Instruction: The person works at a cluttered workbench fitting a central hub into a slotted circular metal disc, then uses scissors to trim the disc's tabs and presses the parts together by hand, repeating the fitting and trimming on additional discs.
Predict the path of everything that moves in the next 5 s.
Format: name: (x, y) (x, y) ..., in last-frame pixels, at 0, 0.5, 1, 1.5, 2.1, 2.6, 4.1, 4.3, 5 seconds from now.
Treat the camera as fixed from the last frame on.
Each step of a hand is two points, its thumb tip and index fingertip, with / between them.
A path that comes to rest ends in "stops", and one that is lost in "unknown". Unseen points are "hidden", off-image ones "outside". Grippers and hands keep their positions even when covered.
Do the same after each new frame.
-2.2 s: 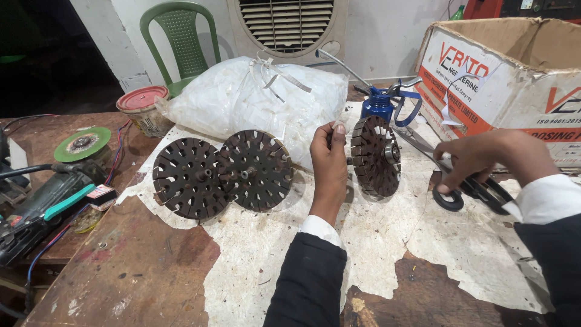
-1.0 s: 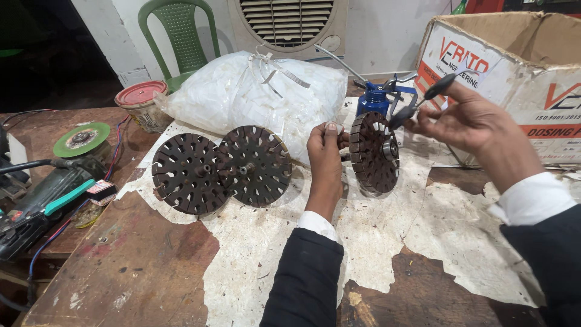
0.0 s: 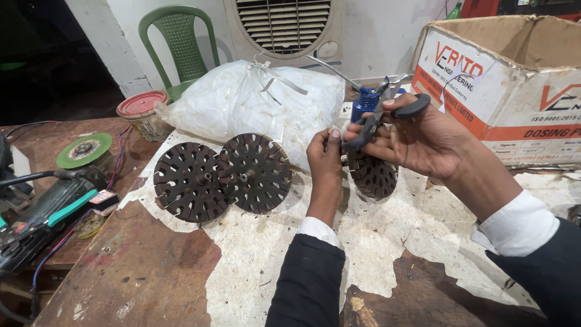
black-handled scissors: (381, 111) (395, 89) (373, 129) (373, 129) (373, 131) (373, 132) (380, 133) stops
left hand: (335, 129)/(340, 128) (330, 126)/(332, 126) (321, 126)/(324, 125) (321, 127)/(320, 119) (323, 123)/(322, 124) (322, 123)/(323, 126) (326, 120)/(327, 124) (328, 120)/(329, 124) (335, 121)/(337, 124)
right hand: (386, 103)/(375, 112) (389, 109)/(381, 96) (386, 182)/(377, 121) (383, 187)/(378, 123) (383, 186)/(379, 127) (382, 185)/(383, 126) (393, 180)/(380, 135) stops

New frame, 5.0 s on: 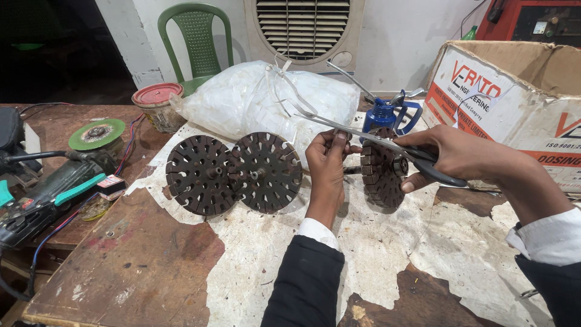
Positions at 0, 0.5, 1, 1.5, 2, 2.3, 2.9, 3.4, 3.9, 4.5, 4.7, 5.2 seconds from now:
black-handled scissors: (390, 146) (386, 145) (387, 144) (399, 132) (402, 146) (400, 149) (396, 149) (398, 145) (401, 150) stops
right hand: (398, 195)/(389, 145) (397, 195)/(393, 147) (407, 194)/(401, 146) (401, 179)/(391, 132) (416, 189)/(401, 145) (416, 190)/(397, 156) (409, 187)/(398, 157) (411, 188)/(390, 147) (420, 195)/(395, 155) (416, 193)/(394, 155) (422, 196)/(394, 154) (414, 192)/(394, 156)

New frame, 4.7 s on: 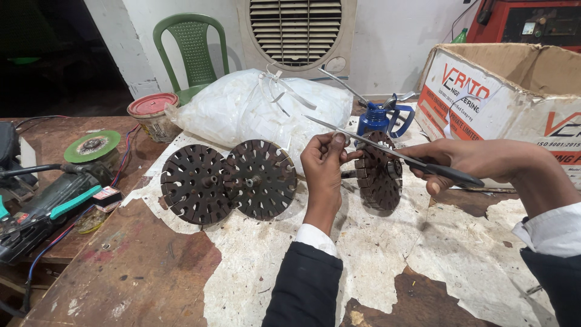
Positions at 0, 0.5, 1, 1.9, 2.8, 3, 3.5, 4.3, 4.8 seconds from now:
black-handled scissors: (398, 154) (397, 155) (399, 155) (395, 153) (398, 155) (398, 154) (399, 152) (411, 122) (431, 190)
left hand: (341, 134)/(343, 136) (339, 133)/(340, 136) (337, 134)/(338, 137) (338, 134)/(337, 139) (342, 136)/(341, 140) (341, 136)/(341, 141) (340, 138)/(339, 142) (345, 136)/(344, 140) (355, 138)/(356, 135)
right hand: (418, 198)/(390, 157) (411, 194)/(389, 158) (411, 196)/(388, 156) (410, 195)/(386, 167) (414, 201)/(392, 164) (415, 201)/(393, 165) (419, 205)/(395, 163) (410, 173)/(412, 138) (418, 177)/(408, 147)

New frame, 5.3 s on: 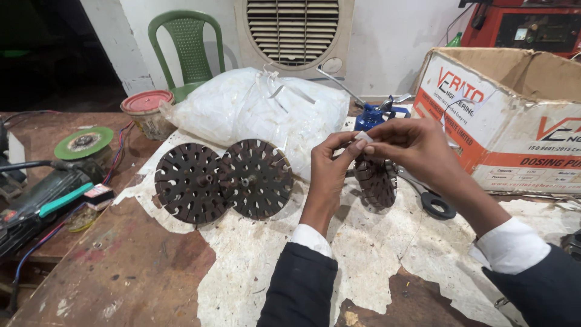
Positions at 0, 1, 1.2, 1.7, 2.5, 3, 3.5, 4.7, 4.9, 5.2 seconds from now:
small white insulation strip: (363, 138) (365, 150) (367, 154) (365, 154) (367, 152) stops
left hand: (363, 142)/(364, 136) (357, 149)/(353, 141) (355, 147)/(356, 146) (354, 149)/(359, 149) (347, 150)/(355, 142) (373, 159)/(355, 144) (369, 155)/(356, 153) (350, 144)/(359, 156) stops
right hand: (371, 147)/(367, 137) (378, 153)/(377, 149) (374, 155)/(375, 149) (372, 153)/(371, 145) (372, 173)/(376, 143) (362, 191)/(362, 130) (360, 189)/(360, 133) stops

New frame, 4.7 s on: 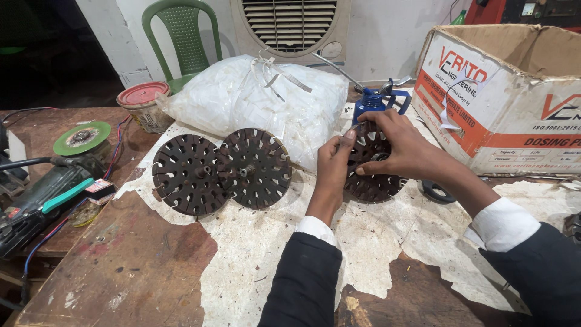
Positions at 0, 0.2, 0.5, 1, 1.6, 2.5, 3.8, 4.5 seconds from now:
left hand: (351, 130)/(360, 142) (349, 132)/(359, 140) (351, 131)/(362, 143) (344, 127)/(364, 142) (350, 130)/(372, 143) (364, 147)/(371, 136) (350, 135)/(346, 133) (357, 137)/(350, 135)
right hand: (361, 174)/(361, 120) (359, 174)/(361, 120) (361, 171)/(362, 119) (371, 135)/(366, 119) (384, 131)/(372, 116) (382, 143)/(372, 117) (370, 136)/(361, 115) (371, 139)/(360, 117)

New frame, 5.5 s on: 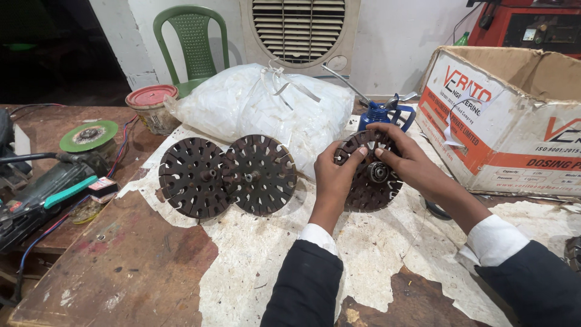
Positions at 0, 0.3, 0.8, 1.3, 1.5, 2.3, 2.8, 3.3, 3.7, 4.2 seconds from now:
left hand: (365, 150)/(359, 147) (362, 149)/(355, 149) (351, 141)/(359, 151) (348, 140)/(357, 151) (349, 142)/(345, 146) (365, 150)/(354, 145) (367, 152)/(360, 152) (364, 153)/(356, 146) (365, 154)/(358, 148) (350, 142)/(355, 148)

